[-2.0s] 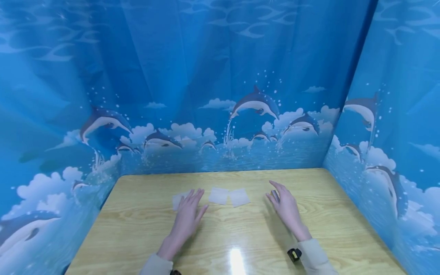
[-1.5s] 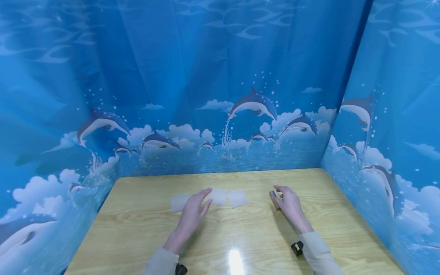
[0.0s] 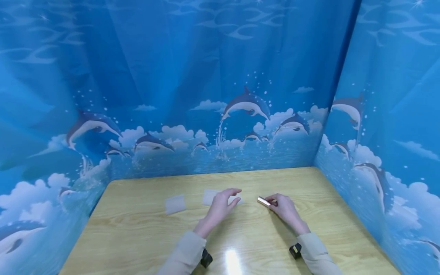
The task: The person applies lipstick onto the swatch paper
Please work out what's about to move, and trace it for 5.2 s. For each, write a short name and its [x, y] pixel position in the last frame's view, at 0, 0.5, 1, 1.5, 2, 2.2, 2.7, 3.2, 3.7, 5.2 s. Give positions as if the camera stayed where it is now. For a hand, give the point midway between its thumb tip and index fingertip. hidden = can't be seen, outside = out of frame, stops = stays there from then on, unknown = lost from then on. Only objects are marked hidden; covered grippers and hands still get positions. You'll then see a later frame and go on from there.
red lipstick in gold tube: [262, 201] [261, 204] [259, 206] [259, 206] [255, 200] [253, 199] [245, 200] [236, 200] [228, 202] [216, 209]
gold lipstick cap: [269, 204] [268, 206] [267, 207] [268, 207] [269, 202] [267, 202] [262, 202] [253, 201] [244, 202] [233, 208]
left hand: [241, 195] [252, 199] [259, 205] [258, 206] [257, 202] [255, 201] [248, 201] [239, 201] [231, 202] [222, 209]
right hand: [267, 204] [266, 206] [267, 207] [267, 208] [265, 203] [263, 202] [256, 202] [247, 202] [238, 203] [226, 209]

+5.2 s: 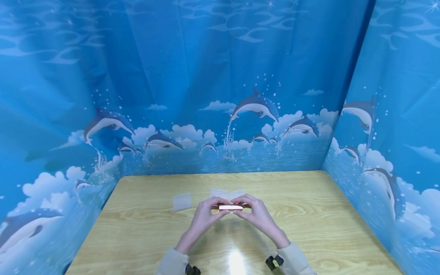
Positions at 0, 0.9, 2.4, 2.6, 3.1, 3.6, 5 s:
red lipstick in gold tube: [223, 207] [223, 206] [213, 204] [214, 205] stops
gold lipstick cap: [239, 207] [240, 206] [251, 202] [252, 203] [256, 200] [263, 198] [273, 202]
left hand: [229, 208] [229, 207] [217, 204] stops
right hand: [232, 208] [232, 208] [243, 203] [244, 203] [249, 200] [258, 197] [270, 202]

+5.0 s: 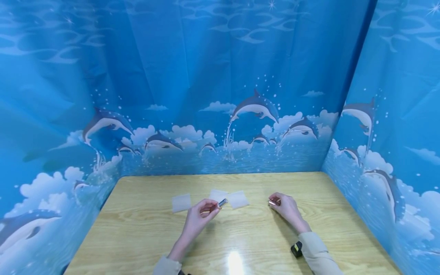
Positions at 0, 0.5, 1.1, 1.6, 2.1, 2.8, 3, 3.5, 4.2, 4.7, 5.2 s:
red lipstick in gold tube: [217, 206] [217, 206] [219, 206] [221, 205] [225, 205] [226, 205] [226, 206] [227, 208] stops
left hand: [218, 207] [218, 207] [219, 207] [220, 208] [224, 208] [227, 210] [228, 210] stops
right hand: [270, 203] [269, 202] [256, 192] [244, 195] [231, 202] [228, 202] [227, 202] [226, 204] [225, 203] [226, 204] [228, 201]

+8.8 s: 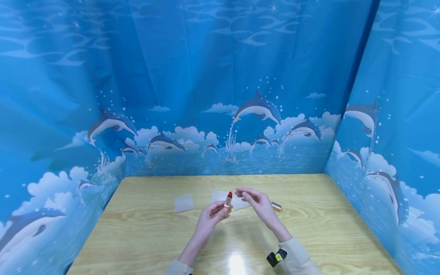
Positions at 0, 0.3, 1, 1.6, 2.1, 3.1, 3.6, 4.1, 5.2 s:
red lipstick in gold tube: [228, 202] [228, 202] [227, 203] [227, 203] [226, 202] [223, 203] [223, 204] [223, 204] [221, 209]
white square swatch paper: [240, 201] [240, 201] [239, 201] [239, 201] [240, 203] [237, 211] [235, 215] [233, 219] [232, 222]
right hand: [239, 192] [243, 191] [243, 198] [244, 211] [245, 213] [239, 225] [237, 230] [235, 233] [238, 238]

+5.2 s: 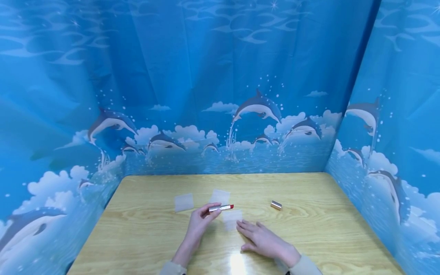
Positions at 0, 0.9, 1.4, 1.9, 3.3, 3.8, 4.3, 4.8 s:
red lipstick in gold tube: [221, 208] [221, 207] [224, 207] [227, 210] [231, 211] [228, 213] [223, 213] [221, 214]
left hand: [219, 207] [221, 205] [226, 205] [232, 209] [235, 214] [232, 215] [228, 216] [226, 217]

